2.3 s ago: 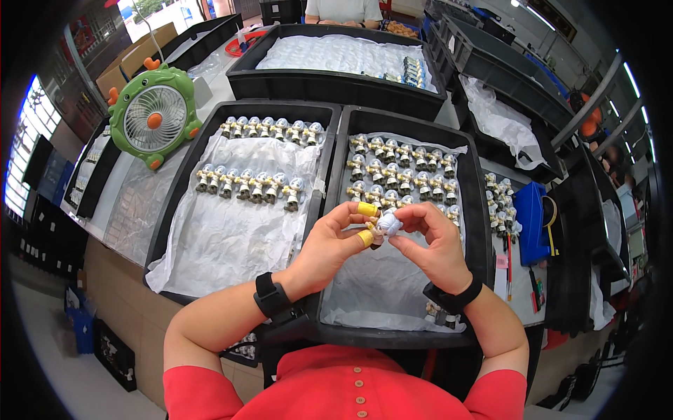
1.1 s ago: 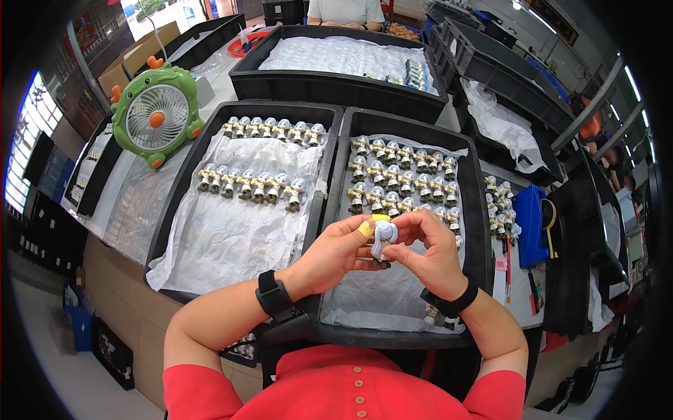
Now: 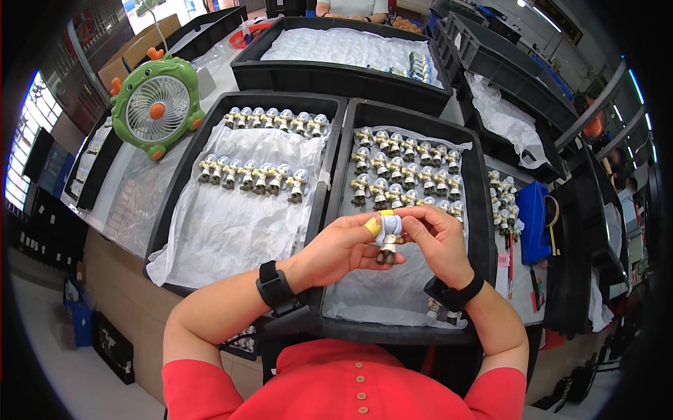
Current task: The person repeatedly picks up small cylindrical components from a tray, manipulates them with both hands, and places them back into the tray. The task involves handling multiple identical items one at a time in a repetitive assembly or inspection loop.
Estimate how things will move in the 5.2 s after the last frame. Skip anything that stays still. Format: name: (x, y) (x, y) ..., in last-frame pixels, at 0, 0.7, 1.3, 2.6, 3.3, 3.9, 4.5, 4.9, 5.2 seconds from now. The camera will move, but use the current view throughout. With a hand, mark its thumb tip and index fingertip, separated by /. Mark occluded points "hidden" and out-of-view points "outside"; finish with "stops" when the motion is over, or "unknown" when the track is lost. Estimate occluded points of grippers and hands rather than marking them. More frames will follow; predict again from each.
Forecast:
small white-haired figurine: (388, 235) (386, 230) (382, 220) stops
left hand: (378, 217)/(400, 219) (374, 214)/(396, 214) (367, 205)/(386, 203) (365, 205)/(383, 190) (365, 204)/(382, 185) (366, 207)/(383, 186) (365, 202)/(385, 188) (364, 203)/(385, 192) (364, 205)/(383, 194)
right hand: (407, 219)/(397, 212) (408, 221)/(398, 206) (385, 256)/(403, 231) (407, 227)/(409, 221) (394, 242)/(403, 223) (393, 243)/(402, 216) (392, 246)/(403, 202) (391, 247)/(402, 205) unknown

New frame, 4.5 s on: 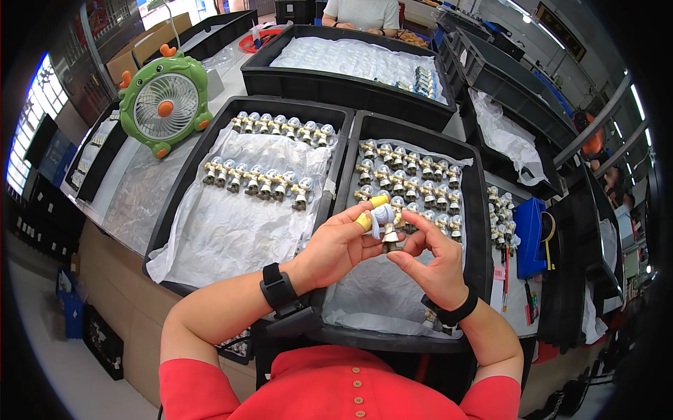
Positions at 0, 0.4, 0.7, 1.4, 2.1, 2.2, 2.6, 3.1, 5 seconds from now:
left hand: (369, 213)/(388, 201) (368, 214)/(388, 204) (367, 216)/(386, 206) (372, 216)/(384, 196) (388, 238)/(388, 205) (388, 238)/(388, 208) (379, 223)/(386, 208) (375, 221)/(386, 206) (244, 173)/(238, 155)

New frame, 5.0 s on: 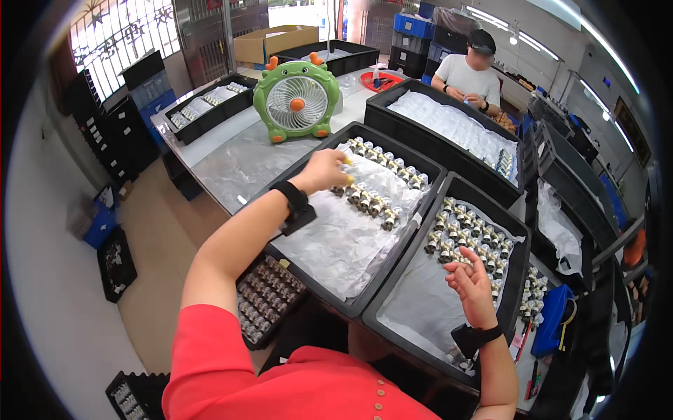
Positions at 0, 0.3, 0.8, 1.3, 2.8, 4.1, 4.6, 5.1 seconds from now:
small white-haired figurine: hidden hidden hidden hidden (282, 197) (286, 212) (306, 221) hidden
white tissue paper sheet: (347, 218) (347, 218) (347, 218) (347, 218) (347, 218) (344, 206) (356, 206) (359, 203)
left hand: (354, 184)/(352, 169) (304, 197)/(307, 183) (288, 208)/(294, 198) (292, 208)/(298, 196) (278, 207)/(286, 196) (282, 223)/(302, 212) (302, 231)/(320, 223) (315, 235)/(340, 223)

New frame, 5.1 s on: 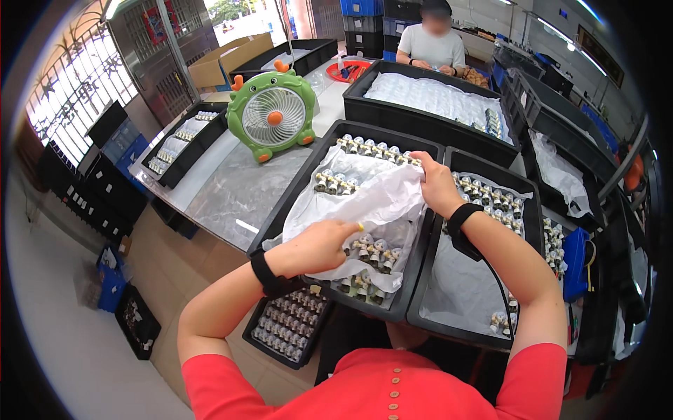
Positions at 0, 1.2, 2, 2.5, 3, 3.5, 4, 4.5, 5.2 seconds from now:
white tissue paper sheet: (368, 203) (367, 202) (354, 205) (360, 187) (372, 181) (366, 181) (365, 181) (369, 182) (372, 178)
left hand: (337, 250)/(358, 231) (373, 236)/(392, 225) (353, 259)/(376, 250) (321, 202)/(335, 183) (328, 182)/(339, 159) (328, 179)/(338, 163) (319, 195)/(324, 186) (324, 198)/(324, 192) (331, 167)/(329, 164)
right hand: (421, 176)/(414, 154) (409, 206)/(393, 190) (397, 171)/(395, 165) (415, 179)/(404, 164) (425, 182)/(423, 180) (398, 205)/(395, 181) (399, 205)/(399, 182) (401, 211)/(401, 177) (418, 177)/(413, 162)

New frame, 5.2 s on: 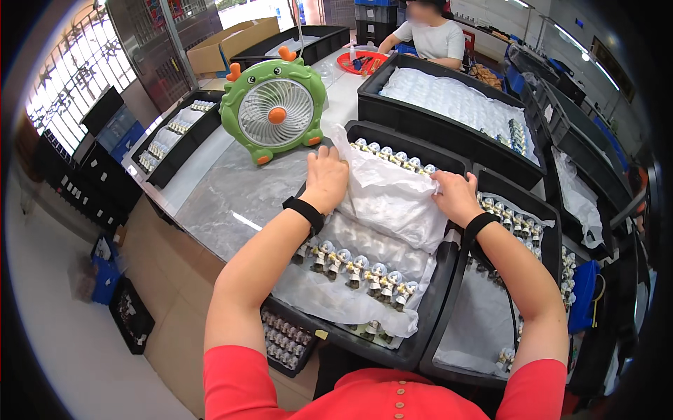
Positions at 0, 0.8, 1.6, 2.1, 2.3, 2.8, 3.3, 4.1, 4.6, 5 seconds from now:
white tissue paper sheet: (390, 199) (395, 201) (395, 199) (406, 208) stops
small white-haired figurine: hidden hidden hidden (525, 283) (516, 271) (519, 263) (493, 273) stops
left hand: (340, 177)/(338, 173) (354, 169)/(352, 166) (355, 175)/(345, 162) (405, 226)/(397, 208) (484, 271)/(488, 258) (494, 274)/(496, 262) (491, 273)/(494, 264) (491, 274)/(497, 256) stops
right hand: (438, 195)/(433, 177) (429, 210)/(428, 200) (468, 241)/(469, 219) (528, 270)/(529, 258) (511, 278)/(518, 258) (510, 281)/(523, 247) (492, 295)/(504, 252) (491, 302)/(510, 259) (489, 302)/(504, 261) (490, 298)/(509, 256)

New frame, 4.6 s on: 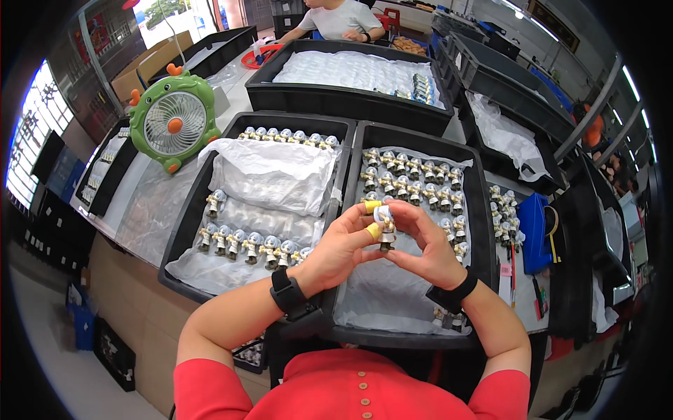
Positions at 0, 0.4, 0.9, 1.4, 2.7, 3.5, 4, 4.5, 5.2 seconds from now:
small white-haired figurine: (385, 227) (386, 227) (385, 229) (389, 231) (389, 231) (380, 240) (383, 237) (429, 244) (541, 365)
left hand: (379, 227)/(383, 206) (378, 225)/(385, 202) (380, 222)/(394, 209) (379, 221)/(394, 212) (371, 212)/(391, 212) (365, 208)/(402, 226) (371, 214)/(399, 216) (382, 226)/(414, 227) (377, 233)/(403, 230)
right hand: (390, 254)/(392, 206) (391, 251)/(397, 200) (391, 249)/(400, 200) (396, 241)/(401, 205) (400, 238)/(398, 209) (419, 223)/(416, 202) (385, 262)/(394, 222) (431, 258)/(438, 231) (537, 373)/(541, 368)

